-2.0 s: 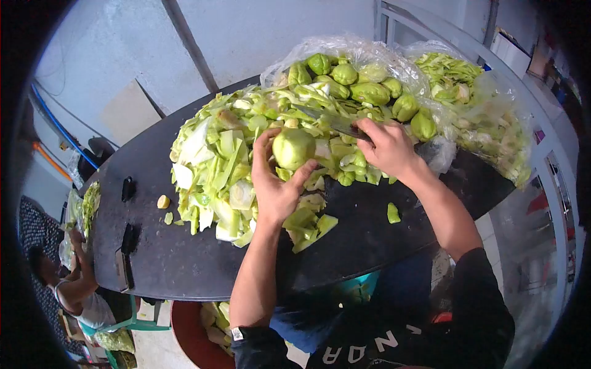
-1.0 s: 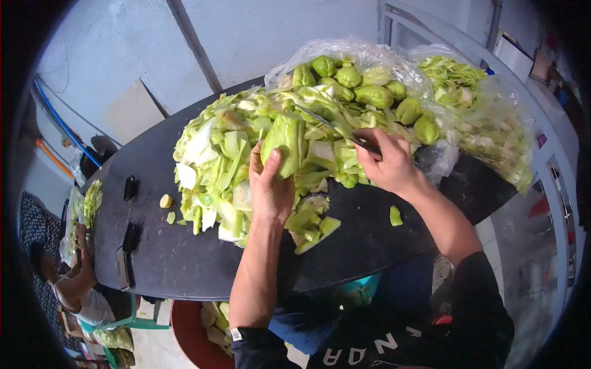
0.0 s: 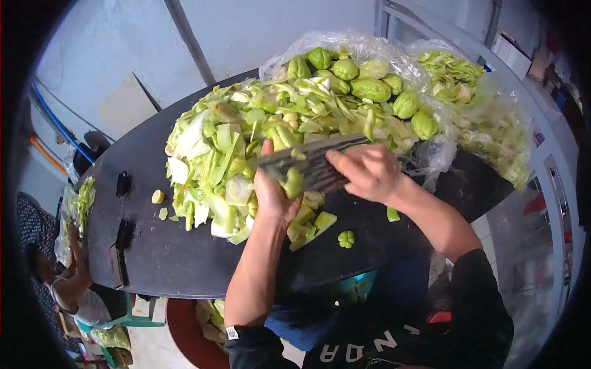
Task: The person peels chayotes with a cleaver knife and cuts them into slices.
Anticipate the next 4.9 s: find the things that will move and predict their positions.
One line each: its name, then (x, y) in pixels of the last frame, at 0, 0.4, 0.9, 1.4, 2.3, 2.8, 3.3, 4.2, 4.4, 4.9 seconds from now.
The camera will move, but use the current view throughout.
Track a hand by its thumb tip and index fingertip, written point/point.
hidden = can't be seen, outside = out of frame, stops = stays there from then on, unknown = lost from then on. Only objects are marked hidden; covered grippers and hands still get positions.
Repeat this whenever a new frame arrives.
pale green chayote: (285, 148) (289, 146) (279, 153) (278, 151) (271, 152) (280, 165) (281, 163) (292, 168) (292, 172) (284, 165)
cleaver knife with dark striped blade: (312, 164) (312, 163) (303, 180) (308, 169) (308, 167) (287, 211) (290, 204) (307, 135) (308, 148) (308, 142)
right hand: (346, 175)/(332, 153) (343, 172)/(330, 152) (335, 179)/(321, 167) (338, 176)/(326, 158) (339, 171)/(328, 154) (316, 207)/(302, 204) (328, 195)/(312, 188) (341, 154)/(338, 138) (343, 161)/(337, 144) (343, 158)/(338, 140)

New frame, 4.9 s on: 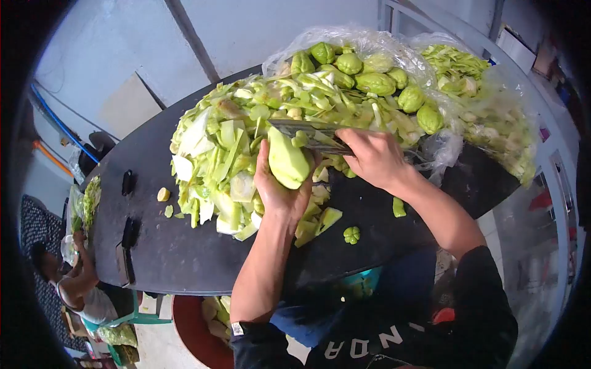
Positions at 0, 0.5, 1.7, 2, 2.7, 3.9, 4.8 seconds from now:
pale green chayote: (288, 161) (282, 157) (274, 159) (277, 152) (280, 146) (295, 159) (278, 166)
cleaver knife with dark striped blade: (312, 137) (294, 198) (318, 151) (301, 181) (311, 167) (321, 125) (317, 152)
left hand: (259, 144)/(283, 130) (256, 144)/(287, 138) (245, 147)/(272, 131) (250, 145)/(282, 135) (261, 142)/(290, 131) (269, 139)/(297, 127) (251, 144)/(277, 131)
right hand: (348, 153)/(342, 135) (326, 192)/(315, 185) (350, 152)/(338, 139) (339, 176)/(324, 163) (347, 168)/(335, 152) (353, 144)/(352, 130) (347, 155)/(336, 143)

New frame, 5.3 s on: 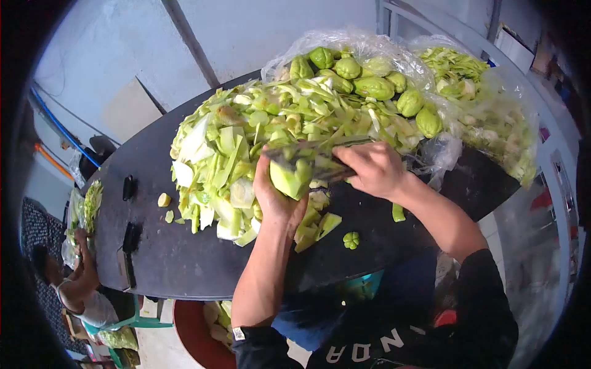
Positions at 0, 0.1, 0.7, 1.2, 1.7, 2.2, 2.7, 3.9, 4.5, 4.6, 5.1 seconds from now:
pale green chayote: (290, 175) (285, 159) (291, 173) (281, 156) (282, 162) (287, 167) (289, 167) (280, 160) (284, 154) (286, 155) (292, 167)
cleaver knife with dark striped blade: (314, 159) (305, 186) (309, 150) (306, 185) (306, 173) (315, 144) (310, 165) (300, 192) (309, 176) (301, 188) (314, 133)
right hand: (345, 167)/(339, 155) (344, 179)/(327, 169) (343, 170)/(334, 154) (338, 181)/(328, 168) (341, 170)/(329, 161) (348, 157)/(345, 144) (344, 173)/(335, 156) (334, 186)/(320, 178) (342, 176)/(331, 160) (338, 182)/(329, 173) (350, 156)/(344, 139)

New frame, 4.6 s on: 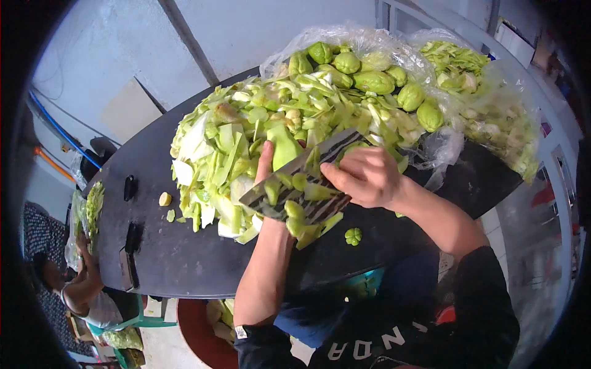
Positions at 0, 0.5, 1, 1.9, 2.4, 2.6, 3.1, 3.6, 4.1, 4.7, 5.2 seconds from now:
pale green chayote: (285, 151) (292, 163) (279, 156) (286, 149) (292, 159) (285, 164) (277, 159) (277, 161) (275, 159) stops
cleaver knife with dark striped blade: (301, 184) (313, 129) (298, 190) (309, 165) (318, 128) (312, 150) (297, 194) (297, 194) (302, 180) (304, 185) (311, 162)
left hand: (262, 148)/(290, 139) (266, 145)/(291, 135) (249, 148)/(286, 140) (262, 147)/(290, 135) (268, 144)/(295, 134) (253, 150)/(277, 137) (248, 150)/(288, 144) (250, 149)/(288, 144) (248, 155)/(282, 144) (248, 151)/(287, 143) (245, 145)/(282, 132)
right hand: (339, 177)/(329, 169) (351, 151)/(344, 134) (332, 184)/(320, 177) (342, 167)/(331, 152) (354, 148)/(351, 132) (345, 162)/(336, 143) (328, 188)/(318, 184) (330, 184)/(315, 183) (330, 179)/(321, 171) (338, 181)/(323, 171) (346, 168)/(333, 151)

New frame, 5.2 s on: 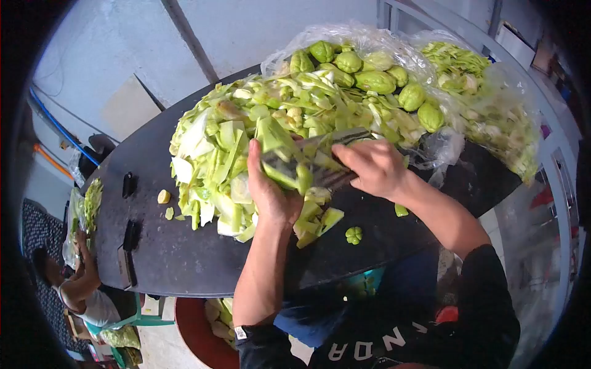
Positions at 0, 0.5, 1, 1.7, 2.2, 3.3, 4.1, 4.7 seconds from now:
pale green chayote: (278, 153) (296, 158) (293, 147) (298, 163) (283, 155) (285, 149) (291, 163) (294, 157)
cleaver knife with dark striped blade: (313, 161) (323, 127) (310, 175) (320, 141) (307, 191) (313, 173) (317, 142) (328, 132)
left hand: (247, 142)/(284, 130) (267, 141)/(301, 130) (267, 146)/(299, 133) (270, 140)/(296, 132) (255, 142)/(292, 137) (262, 146)/(287, 136) (267, 142)/(287, 132) (319, 149)/(278, 124)
right hand: (348, 167)/(336, 149) (360, 146)/(352, 129) (346, 169)/(336, 156) (351, 146)/(349, 140) (339, 180)/(324, 177) (346, 171)/(336, 160) (351, 154)/(345, 138) (359, 143)/(348, 124)

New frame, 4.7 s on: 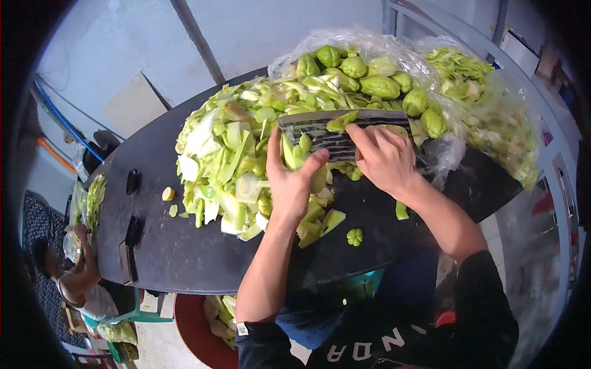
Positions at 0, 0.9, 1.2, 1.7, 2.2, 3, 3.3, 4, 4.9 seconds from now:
pale green chayote: (299, 159) (271, 132) (294, 144) (306, 154) (302, 153) (279, 145) (291, 142) (296, 152) (302, 136)
cleaver knife with dark striped blade: (332, 135) (342, 127) (338, 132) (336, 134) (333, 135) (316, 175) (316, 174) (332, 147) (328, 160)
left hand: (323, 151)/(284, 126) (301, 120)/(256, 103) (327, 143)/(279, 114) (331, 148)/(307, 112) (323, 144)/(298, 109) (253, 134)/(284, 124) (271, 133)/(297, 126) (276, 130)/(297, 122) (288, 134)/(314, 129)
right hand: (362, 147)/(352, 128) (376, 143)/(354, 111) (370, 146)/(349, 110) (368, 150)/(354, 106) (363, 148)/(357, 109) (349, 176)/(328, 151) (348, 178)/(328, 152) (357, 158)/(344, 130) (355, 166)/(340, 141)

